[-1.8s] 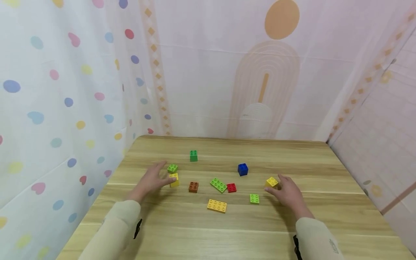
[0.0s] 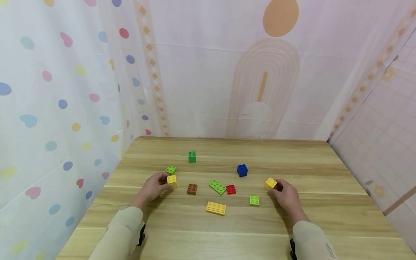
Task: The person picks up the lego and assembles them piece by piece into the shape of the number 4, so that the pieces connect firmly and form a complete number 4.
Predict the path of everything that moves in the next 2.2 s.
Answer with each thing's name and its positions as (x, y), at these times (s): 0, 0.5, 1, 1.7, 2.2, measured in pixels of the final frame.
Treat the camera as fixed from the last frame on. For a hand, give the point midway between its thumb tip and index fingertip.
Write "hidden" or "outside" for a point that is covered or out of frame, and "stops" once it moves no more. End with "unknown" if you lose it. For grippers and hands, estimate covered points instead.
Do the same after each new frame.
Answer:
yellow square lego brick: (172, 181) (175, 177) (188, 170) (219, 167) (234, 169)
yellow square lego brick: (270, 184) (267, 185) (260, 184) (249, 184) (248, 184)
left hand: (163, 181) (166, 177) (179, 169) (209, 167) (224, 169)
right hand: (262, 185) (257, 184) (250, 183) (238, 184) (237, 183)

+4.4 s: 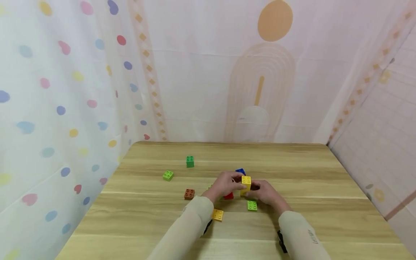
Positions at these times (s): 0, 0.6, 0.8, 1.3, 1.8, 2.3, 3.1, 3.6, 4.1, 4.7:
long yellow lego plate: (217, 214) (217, 214) (217, 214) (217, 214) (217, 214) (217, 214) (217, 214) (213, 215) (213, 214) (212, 206)
left hand: (237, 182) (236, 182) (236, 182) (236, 182) (219, 174) (204, 186) (203, 207) (203, 211) (205, 213) (205, 204)
right hand: (234, 188) (240, 184) (239, 179) (234, 180) stops

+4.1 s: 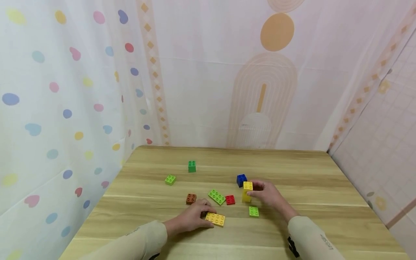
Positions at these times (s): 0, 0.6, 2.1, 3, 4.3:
long yellow lego plate: (215, 219) (215, 210) (234, 180) (244, 182) (245, 184)
left hand: (206, 218) (207, 209) (224, 181) (234, 183) (235, 184)

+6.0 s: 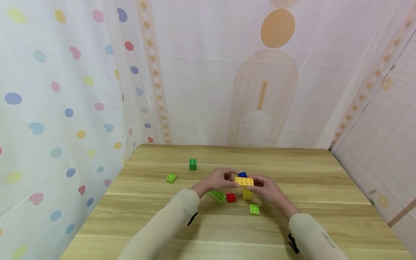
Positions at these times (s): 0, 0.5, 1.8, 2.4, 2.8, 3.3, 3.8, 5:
long lime green lego plate: (218, 196) (218, 196) (218, 196) (217, 196) (216, 194) (213, 185) (217, 176) (234, 178)
left hand: (229, 179) (213, 178) (209, 190) (207, 195) (206, 193) (205, 185) (207, 176) (225, 177)

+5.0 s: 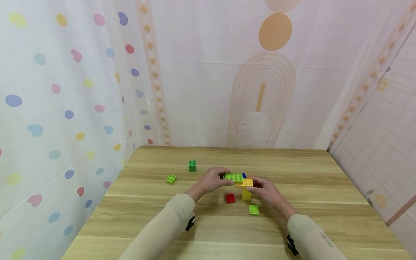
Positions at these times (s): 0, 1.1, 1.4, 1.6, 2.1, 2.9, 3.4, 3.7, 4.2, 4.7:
left hand: (224, 178) (226, 180) (226, 180) (226, 180) (225, 180) (225, 180) (226, 179) (218, 169) (211, 180) (216, 191)

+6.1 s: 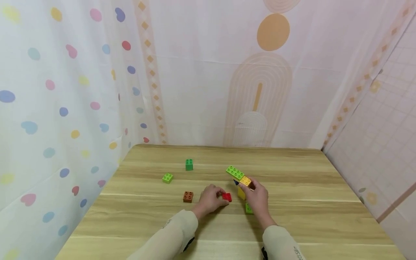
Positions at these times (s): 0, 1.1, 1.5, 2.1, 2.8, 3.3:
small red lego plate: (227, 197) (219, 186) (219, 185) (222, 182) (228, 184) (228, 184)
left hand: (217, 197) (210, 186) (210, 184) (213, 181) (218, 180) (218, 180)

